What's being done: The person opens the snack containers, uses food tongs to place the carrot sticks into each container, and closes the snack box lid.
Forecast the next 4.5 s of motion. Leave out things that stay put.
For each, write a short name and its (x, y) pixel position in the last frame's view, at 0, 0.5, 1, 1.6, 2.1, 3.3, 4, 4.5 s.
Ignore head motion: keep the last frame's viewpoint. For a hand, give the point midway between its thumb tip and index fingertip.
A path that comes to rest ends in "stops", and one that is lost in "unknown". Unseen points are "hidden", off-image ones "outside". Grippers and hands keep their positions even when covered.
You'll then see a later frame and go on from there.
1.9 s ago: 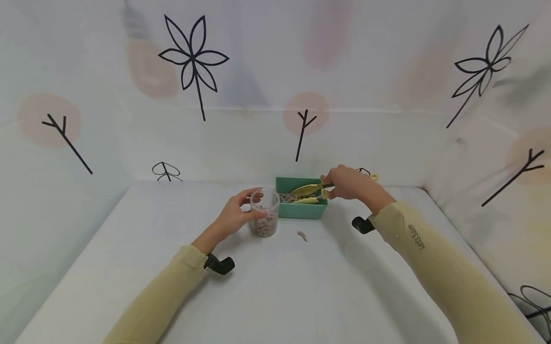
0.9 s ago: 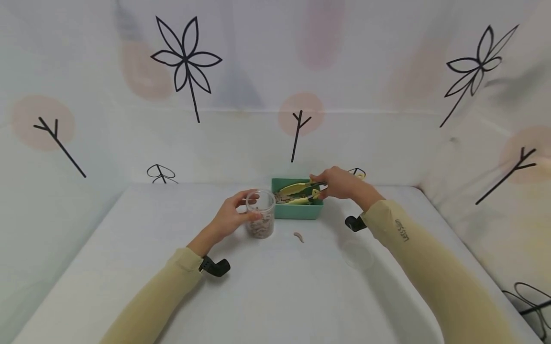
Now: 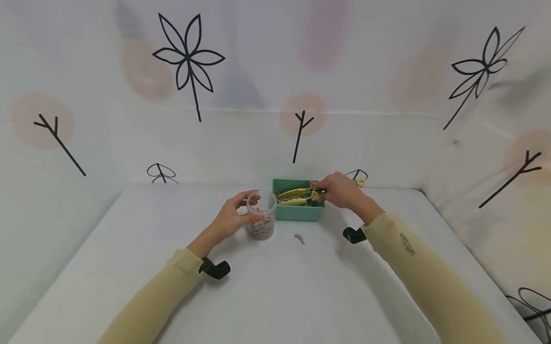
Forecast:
yellow-tipped food tongs: (314, 194) (316, 194) (326, 182) (328, 177) (311, 185) (325, 185) (315, 192) (313, 196)
right hand: (323, 193) (324, 192) (337, 182) (341, 177) (322, 182) (335, 183) (324, 192) (323, 195)

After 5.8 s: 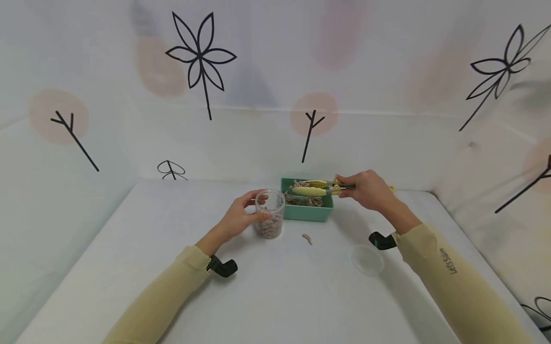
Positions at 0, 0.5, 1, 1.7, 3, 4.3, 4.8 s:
yellow-tipped food tongs: (334, 187) (335, 178) (316, 177) (308, 190) (315, 184) (320, 193) (320, 198)
bunch of brownish snack sticks: (299, 186) (299, 176) (271, 175) (267, 190) hidden hidden hidden
right hand: (347, 187) (346, 178) (327, 177) (319, 188) (326, 183) (329, 194) (330, 198)

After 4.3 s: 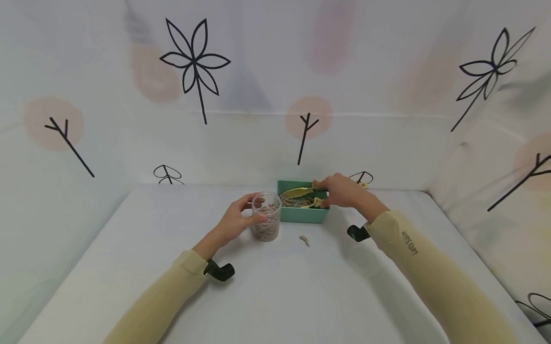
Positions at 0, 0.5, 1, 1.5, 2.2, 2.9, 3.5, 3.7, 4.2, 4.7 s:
yellow-tipped food tongs: (316, 195) (316, 200) (320, 193) (331, 181) (322, 179) (307, 189) (321, 180) (332, 180) (335, 184) (326, 192)
right hand: (325, 195) (326, 200) (331, 191) (341, 180) (333, 177) (316, 190) (331, 180) (340, 179) (342, 186) (335, 195)

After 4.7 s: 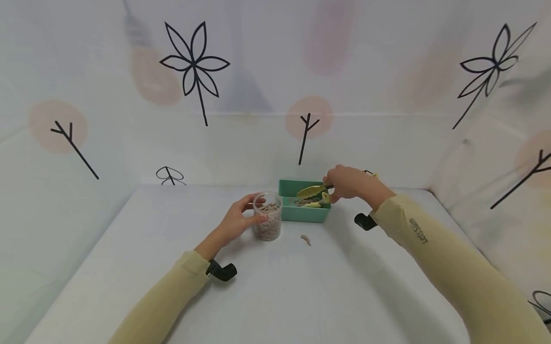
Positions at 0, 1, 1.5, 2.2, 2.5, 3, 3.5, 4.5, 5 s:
yellow-tipped food tongs: (327, 191) (317, 194) (322, 191) (324, 190) (315, 193) (313, 196) (313, 196) (328, 175) (310, 187)
right hand: (336, 194) (325, 193) (332, 190) (332, 190) (323, 194) (320, 197) (323, 195) (339, 175) (320, 186)

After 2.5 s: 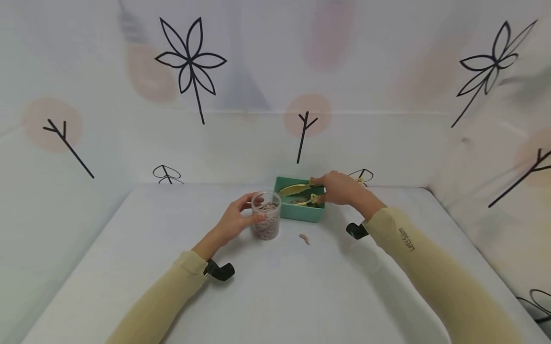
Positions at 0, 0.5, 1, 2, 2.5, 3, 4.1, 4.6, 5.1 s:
yellow-tipped food tongs: (313, 192) (311, 195) (312, 195) (326, 173) (308, 186) (311, 179) (326, 183) (321, 189) (321, 184)
right hand: (321, 192) (318, 196) (321, 194) (337, 173) (318, 185) (321, 180) (333, 189) (329, 190) (330, 184)

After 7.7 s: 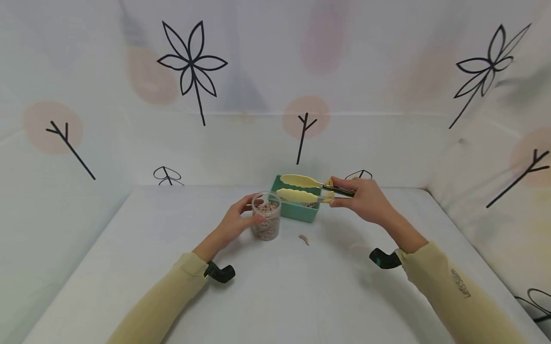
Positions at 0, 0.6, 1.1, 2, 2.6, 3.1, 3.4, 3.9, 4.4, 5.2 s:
yellow-tipped food tongs: (328, 193) (382, 220) (384, 228) stops
clear round snack container: (266, 216) (266, 217) (267, 217) (267, 216) (267, 217) (267, 216) (267, 216) (267, 216) (270, 220) (272, 230)
clear round plastic lid: (362, 258) (362, 258) (362, 258) (362, 258) (363, 258) (363, 260) (361, 255) (335, 230) (309, 209) (293, 224)
left hand: (271, 206) (271, 207) (271, 206) (271, 206) (271, 207) (271, 206) (271, 206) (271, 208) (277, 211) (294, 227)
right hand: (340, 192) (393, 221) (395, 229) (396, 232) (365, 257) (363, 263) (363, 254) (337, 230) (315, 209) (298, 223)

